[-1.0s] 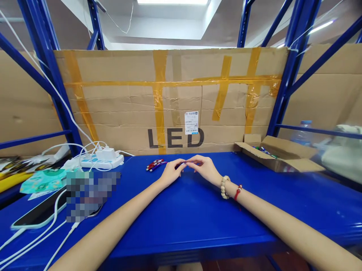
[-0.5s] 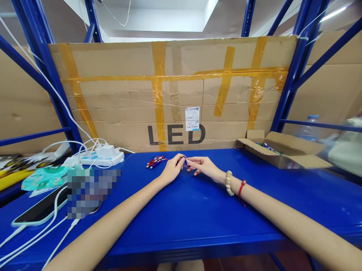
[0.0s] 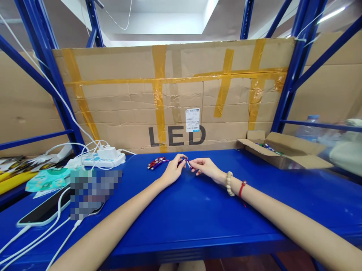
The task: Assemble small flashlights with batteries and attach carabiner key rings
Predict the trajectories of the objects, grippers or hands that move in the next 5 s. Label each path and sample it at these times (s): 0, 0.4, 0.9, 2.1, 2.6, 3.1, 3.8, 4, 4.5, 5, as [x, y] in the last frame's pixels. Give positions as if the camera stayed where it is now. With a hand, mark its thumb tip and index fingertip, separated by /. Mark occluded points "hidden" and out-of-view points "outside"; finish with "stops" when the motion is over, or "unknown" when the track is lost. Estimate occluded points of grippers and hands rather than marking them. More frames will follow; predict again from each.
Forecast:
left hand: [186, 161]/[188, 159] [186, 163]/[186, 160] [189, 167]/[189, 164] [189, 165]/[191, 165] [192, 170]/[190, 170] [184, 159]/[185, 167] stops

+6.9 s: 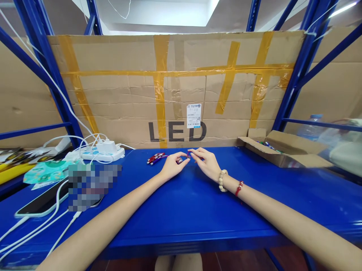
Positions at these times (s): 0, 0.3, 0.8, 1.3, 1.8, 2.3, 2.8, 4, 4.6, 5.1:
left hand: [189, 159]/[189, 158] [190, 160]/[190, 161] [190, 161]/[189, 161] [188, 159]/[188, 159] [189, 157]/[186, 162] [186, 155]/[184, 162] [187, 154]/[184, 162] [191, 162]/[189, 166] [190, 162]/[191, 166] [186, 158]/[192, 152]
right hand: [192, 154]/[186, 152] [190, 155]/[185, 154] [190, 156]/[186, 155] [190, 157]/[188, 154] [188, 159]/[185, 154] [189, 162]/[184, 156] [189, 162]/[186, 160] [190, 157]/[186, 157] [189, 156]/[188, 162] [192, 157]/[190, 155]

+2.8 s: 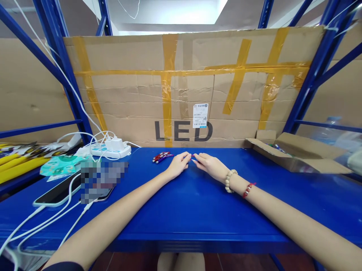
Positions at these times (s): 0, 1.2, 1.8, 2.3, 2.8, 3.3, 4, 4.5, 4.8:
small blue flashlight body: [190, 157] [191, 159] [193, 160] [191, 155] [189, 161] [192, 166] [190, 163] [190, 157] [190, 156]
flashlight end cap with blue carabiner: [194, 158] [194, 155] [197, 159] [202, 154] [204, 160] hidden hidden hidden hidden
left hand: [193, 154]/[189, 161] [197, 162]/[195, 166] [195, 162]/[197, 166] [192, 158]/[198, 152] [196, 163]/[200, 160] [196, 169]/[204, 166] [196, 164]/[198, 164] [192, 157]/[194, 157] [192, 157]/[192, 156]
right hand: [194, 162]/[192, 159] [196, 156]/[192, 157] [195, 156]/[194, 161] [198, 156]/[196, 155] [206, 163]/[201, 161] [204, 161]/[200, 161] [200, 159]/[195, 165] [198, 162]/[195, 162] [199, 161]/[196, 159]

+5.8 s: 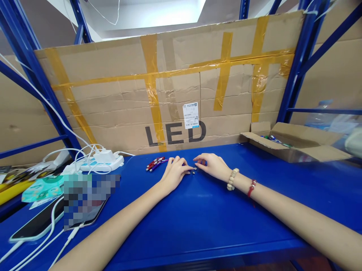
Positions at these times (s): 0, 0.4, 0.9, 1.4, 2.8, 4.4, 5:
open cardboard box of flashlights: [290, 144] [290, 144] [290, 144] [285, 139] [273, 155] [278, 153] [278, 153]
left hand: [190, 171]/[195, 171] [185, 162]/[186, 165] [192, 166]/[192, 168] [190, 161]/[190, 166] [189, 160]/[189, 166] stops
right hand: [197, 163]/[194, 162] [198, 161]/[197, 163] [195, 169]/[193, 170] [275, 137]/[275, 135] [265, 143]/[267, 142] [253, 155]/[253, 154] [229, 146]/[227, 149]

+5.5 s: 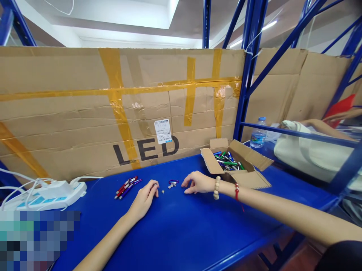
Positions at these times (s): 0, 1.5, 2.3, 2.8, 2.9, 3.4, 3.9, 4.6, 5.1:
small blue flashlight body: [155, 186] [152, 185] [156, 194] [158, 198] [158, 198] [158, 196] [155, 190] [163, 195] [163, 195]
silver button battery: hidden [184, 197] hidden hidden hidden hidden [180, 197] [163, 195] hidden
left hand: [157, 185]/[160, 188] [156, 184]/[156, 185] [166, 198]/[161, 198] [167, 205]/[163, 199] [167, 206]/[163, 199] [166, 199]/[166, 197] [158, 189]/[159, 191] [164, 195]/[167, 196] [164, 196]/[167, 196]
right hand: [185, 192]/[182, 187] [218, 168]/[218, 167] [159, 195]/[159, 194] [161, 200]/[160, 199] [163, 200]/[162, 199] [168, 195]/[167, 191] [180, 199]/[180, 197] [165, 196]/[163, 196] [165, 196]/[165, 195]

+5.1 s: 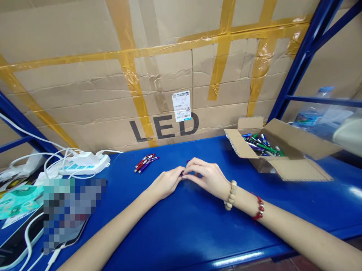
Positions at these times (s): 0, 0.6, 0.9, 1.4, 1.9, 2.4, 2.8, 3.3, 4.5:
small blue flashlight body: [182, 174] [182, 172] [183, 175] [183, 175] [179, 171] [176, 169] [181, 170] [185, 173] [184, 173]
silver button battery: hidden [203, 173] [192, 172] [185, 172] hidden hidden hidden hidden hidden
right hand: [184, 176]/[184, 174] [202, 175]/[202, 172] [191, 174]/[191, 171] [184, 176]/[184, 170] [190, 165]/[188, 161] [195, 166]/[193, 167] [194, 161]/[194, 162] [188, 173]/[189, 173] [187, 179]/[191, 178]

